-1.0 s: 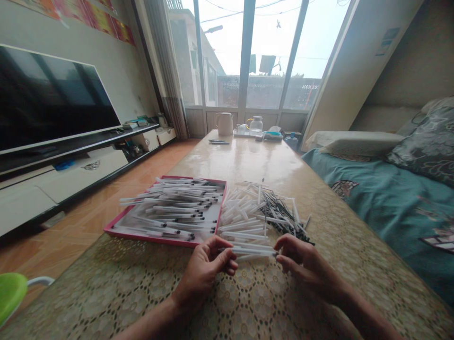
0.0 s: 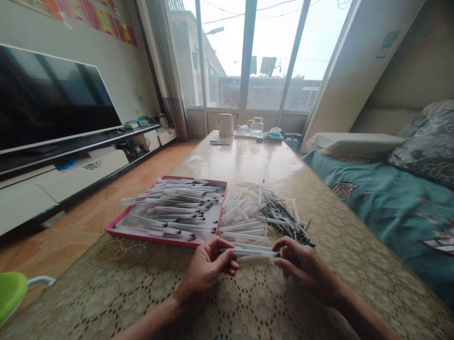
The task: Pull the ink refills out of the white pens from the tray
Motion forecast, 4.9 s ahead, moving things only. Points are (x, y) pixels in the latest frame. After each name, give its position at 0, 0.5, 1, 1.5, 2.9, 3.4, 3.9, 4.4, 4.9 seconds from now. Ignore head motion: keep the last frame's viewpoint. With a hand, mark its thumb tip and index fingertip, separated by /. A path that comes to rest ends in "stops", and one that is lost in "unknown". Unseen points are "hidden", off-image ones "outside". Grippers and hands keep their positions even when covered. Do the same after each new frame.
white pen: hidden hidden hidden hidden hidden (220, 222) (254, 271) (259, 277) (263, 273)
right hand: (276, 259)/(276, 260) (277, 256)/(280, 266) (285, 247)/(284, 246) (290, 246)/(292, 255) (305, 230)/(307, 235) (293, 241)/(293, 244) (275, 277)/(284, 285) (269, 283)/(278, 295) (264, 280)/(275, 284)

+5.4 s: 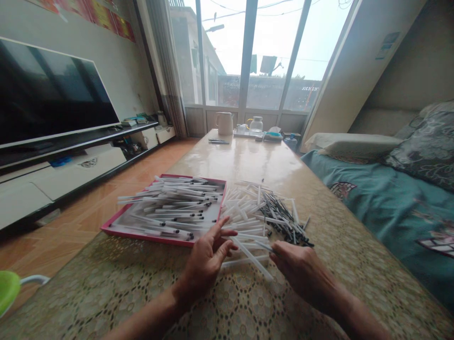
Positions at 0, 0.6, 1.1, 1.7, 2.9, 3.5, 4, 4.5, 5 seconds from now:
white pen: (271, 249) (255, 254) (249, 249) (248, 249) (248, 249) (248, 248) (248, 249) (247, 243) (247, 243)
thin ink refill: hidden hidden hidden hidden hidden hidden (260, 250) (314, 213) hidden
left hand: (234, 242)/(232, 221) (242, 255)/(240, 254) (237, 250)/(233, 250) (238, 250)/(233, 249) (239, 249)/(234, 249) (237, 249)/(234, 250) (238, 249)/(234, 249) (237, 246)/(231, 230) (246, 270)/(249, 263)
right hand: (274, 256)/(275, 264) (277, 255)/(280, 270) (277, 253)/(278, 260) (279, 250)/(284, 267) (278, 252)/(277, 262) (284, 248)/(282, 247) (280, 251)/(282, 260) (334, 224)/(336, 225) (313, 226)/(315, 229)

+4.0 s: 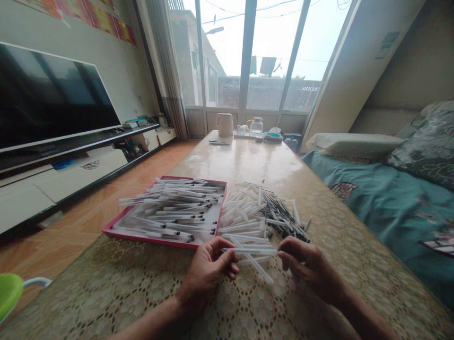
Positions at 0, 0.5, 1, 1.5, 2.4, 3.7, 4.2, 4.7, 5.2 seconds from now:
white pen: hidden hidden hidden (181, 213) (238, 270) (169, 259) (174, 265) (237, 272) (249, 260)
thin ink refill: (261, 251) (314, 214) hidden hidden hidden hidden hidden hidden hidden
pink tray of pens: (170, 211) (170, 211) (170, 211) (170, 211) (170, 211) (153, 216) stops
left hand: (239, 250)/(234, 251) (237, 247)/(232, 231) (247, 272)/(249, 265) (184, 218)/(188, 220) (235, 273)/(236, 275) (162, 250)/(167, 258) (171, 255)/(175, 258) (244, 277)/(239, 280) (239, 263)/(235, 263)
right hand: (281, 253)/(283, 262) (335, 225)/(337, 226) (314, 227)/(316, 230) (312, 229)/(314, 228) (263, 272)/(258, 240) (243, 247)/(234, 227) (229, 230)/(221, 210) (251, 279)/(250, 276) (268, 270)/(271, 269)

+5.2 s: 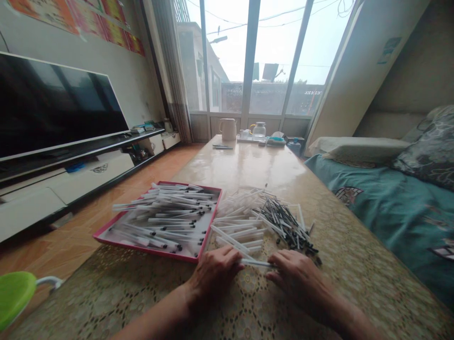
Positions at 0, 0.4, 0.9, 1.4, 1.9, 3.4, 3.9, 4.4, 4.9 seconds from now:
white pen: (252, 263) (254, 275) (254, 270) (275, 247) (251, 264) (250, 251) stops
left hand: (242, 265)/(238, 265) (247, 278)/(240, 278) (242, 263)/(230, 281) (233, 239)/(230, 223) (248, 264)/(245, 261) (238, 248)/(233, 250) stops
right hand: (270, 273)/(273, 271) (262, 278)/(271, 285) (260, 275)/(270, 281) (278, 253)/(274, 254) (262, 272)/(263, 275) (278, 256)/(279, 263) (276, 257)/(274, 254) (277, 255)/(278, 261) (278, 255)/(279, 267)

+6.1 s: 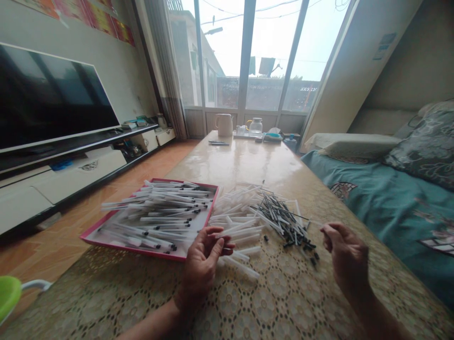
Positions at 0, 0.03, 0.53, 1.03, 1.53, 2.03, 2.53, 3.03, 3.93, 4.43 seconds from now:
white pen: hidden hidden hidden hidden (205, 218) (244, 265) (253, 260) (256, 240) (258, 253) (253, 260)
left hand: (227, 238)/(222, 230) (227, 238)/(222, 227) (238, 268)/(247, 257) unknown
right hand: (324, 227)/(322, 231) (323, 226)/(321, 229) (302, 233)/(300, 239) (295, 236)/(294, 241) (287, 245)/(287, 253) (271, 263)/(277, 275) (269, 270)/(271, 276) (275, 252)/(277, 259) (285, 253)/(291, 267) (268, 266)/(267, 260)

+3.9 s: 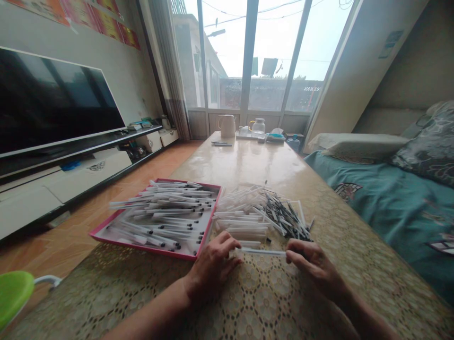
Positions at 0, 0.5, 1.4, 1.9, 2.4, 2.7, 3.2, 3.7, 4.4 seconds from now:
white pen: (261, 252) (255, 259) (257, 271) (255, 268) (271, 247) (257, 259) (259, 249) stops
left hand: (237, 259)/(242, 252) (240, 257)/(243, 261) (248, 266)/(241, 277) (244, 252)/(231, 272) (229, 237)/(224, 217) (253, 263)/(250, 248) (242, 246)/(239, 246) stops
right hand: (287, 252)/(294, 267) (271, 265)/(269, 260) (262, 275)/(270, 281) (268, 269)/(277, 278) (275, 254)/(269, 247) (267, 266)/(267, 274) (284, 249)/(291, 268) (281, 249)/(280, 256) (280, 252)/(278, 257)

